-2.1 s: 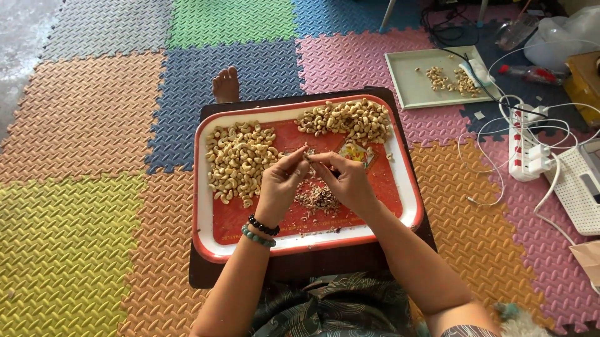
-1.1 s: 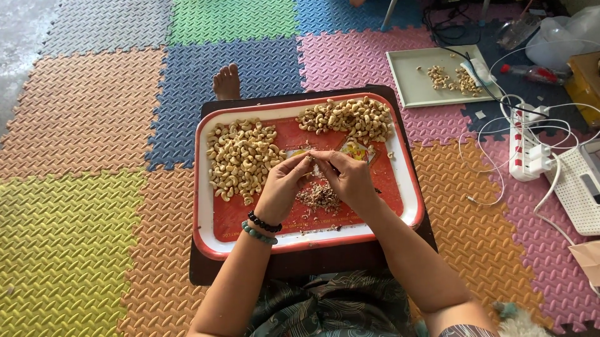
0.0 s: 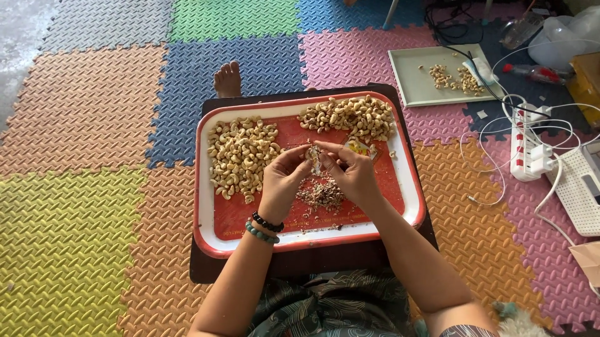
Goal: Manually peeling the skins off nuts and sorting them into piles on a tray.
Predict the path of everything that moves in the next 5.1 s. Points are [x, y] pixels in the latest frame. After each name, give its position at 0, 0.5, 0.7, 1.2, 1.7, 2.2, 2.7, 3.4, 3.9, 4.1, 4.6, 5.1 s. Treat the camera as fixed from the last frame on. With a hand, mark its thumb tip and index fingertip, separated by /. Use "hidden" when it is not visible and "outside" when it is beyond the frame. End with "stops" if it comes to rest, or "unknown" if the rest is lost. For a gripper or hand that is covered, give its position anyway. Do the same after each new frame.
small black-handled peeling knife: [333, 157] [331, 162] [334, 161] [333, 160] [332, 157] [335, 155] [331, 156] [370, 139] [386, 156] [385, 156] [344, 154] [335, 164]
cashew nut: hidden hidden hidden hidden hidden hidden hidden hidden hidden hidden [330, 153] [316, 154]
left hand: [312, 161]/[307, 145] [315, 164]/[309, 150] [317, 165]/[310, 150] [309, 157]/[308, 144] [311, 159]/[308, 148] [313, 159]/[311, 151] [312, 158]/[309, 152] [287, 150]/[284, 135] [313, 162]/[315, 149] [312, 162]/[315, 150] [319, 163]/[322, 149] [314, 158]/[309, 153]
right hand: [321, 154]/[317, 142] [317, 157]/[312, 149] [319, 154]/[314, 149] [319, 158]/[315, 149] [320, 155]/[315, 144] [321, 152]/[316, 145] [321, 155]/[315, 147] [359, 142]/[360, 120] [360, 147]/[358, 120] [358, 146]/[354, 120] [321, 164]/[331, 122] [319, 161]/[313, 145]

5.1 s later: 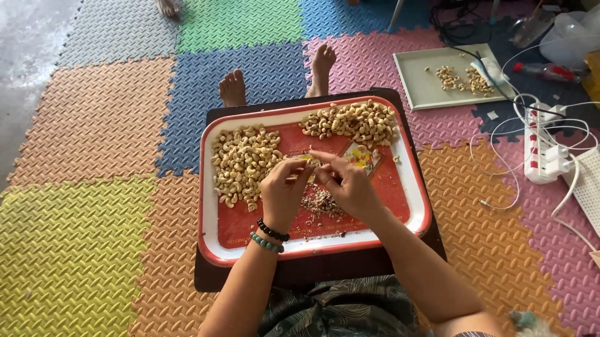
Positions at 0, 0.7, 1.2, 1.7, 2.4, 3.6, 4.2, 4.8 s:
small black-handled peeling knife: [332, 172] [330, 170] [334, 169] [332, 169] [332, 168] [407, 161] [336, 164] [331, 168]
right hand: [315, 170]/[309, 154] [316, 169]/[310, 157] [321, 166]/[314, 158] [320, 168]/[314, 160] [321, 168]/[314, 159] [376, 152]/[382, 130] [319, 175]/[320, 143] [317, 165]/[310, 152]

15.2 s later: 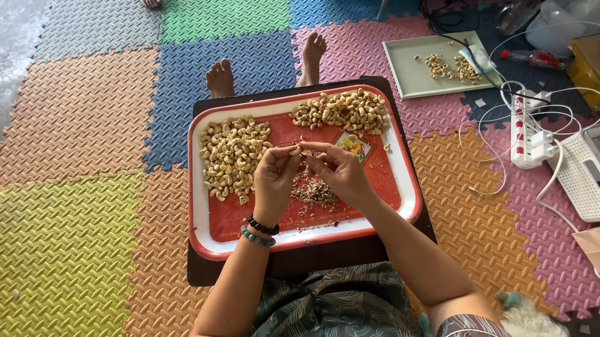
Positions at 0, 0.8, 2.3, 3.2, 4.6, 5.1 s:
small black-handled peeling knife: [322, 157] [325, 155] [418, 161] [342, 148] [322, 161] [326, 160]
cashew nut: hidden hidden hidden [336, 120] [305, 155] [302, 154]
left hand: [296, 156]/[294, 148] [299, 154]/[300, 147] [340, 199]/[350, 189] [296, 155]/[301, 154] [301, 160]/[304, 155] [297, 158]/[298, 152]
right hand: [308, 157]/[302, 144] [311, 152]/[303, 146] [389, 155]/[385, 135] [331, 146]/[337, 120] [307, 168]/[309, 136] [308, 162]/[306, 140]

